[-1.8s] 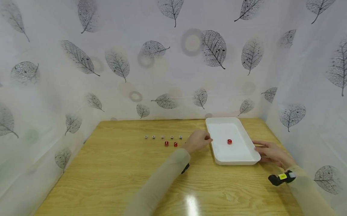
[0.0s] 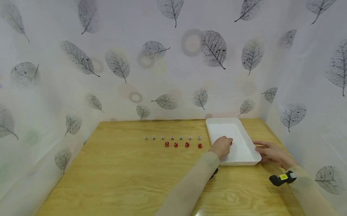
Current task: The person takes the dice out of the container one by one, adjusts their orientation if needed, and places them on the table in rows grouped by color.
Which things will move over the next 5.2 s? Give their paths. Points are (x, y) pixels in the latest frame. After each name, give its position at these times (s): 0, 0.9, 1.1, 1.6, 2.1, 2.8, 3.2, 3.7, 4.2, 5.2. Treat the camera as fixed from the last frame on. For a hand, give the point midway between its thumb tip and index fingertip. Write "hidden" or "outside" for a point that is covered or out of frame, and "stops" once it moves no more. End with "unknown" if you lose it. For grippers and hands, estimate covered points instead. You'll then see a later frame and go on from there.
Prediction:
red die with white pips: (231, 143) (229, 147) (227, 145) (212, 137) (199, 135) (178, 136) (168, 137) (158, 140) (157, 143) (155, 144)
left hand: (231, 145) (231, 149) (231, 147) (215, 140) (201, 139) (181, 138) (170, 140) (160, 144) (159, 145) (157, 146)

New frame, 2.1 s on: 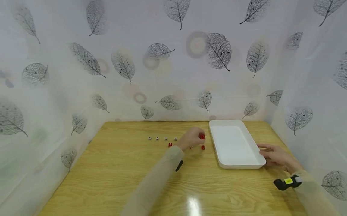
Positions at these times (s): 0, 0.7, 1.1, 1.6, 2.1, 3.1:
red die with white pips: (202, 137) (182, 137) (171, 138) (162, 141) (160, 143) (159, 144)
left hand: (205, 140) (184, 140) (174, 141) (163, 144) (162, 146) (161, 147)

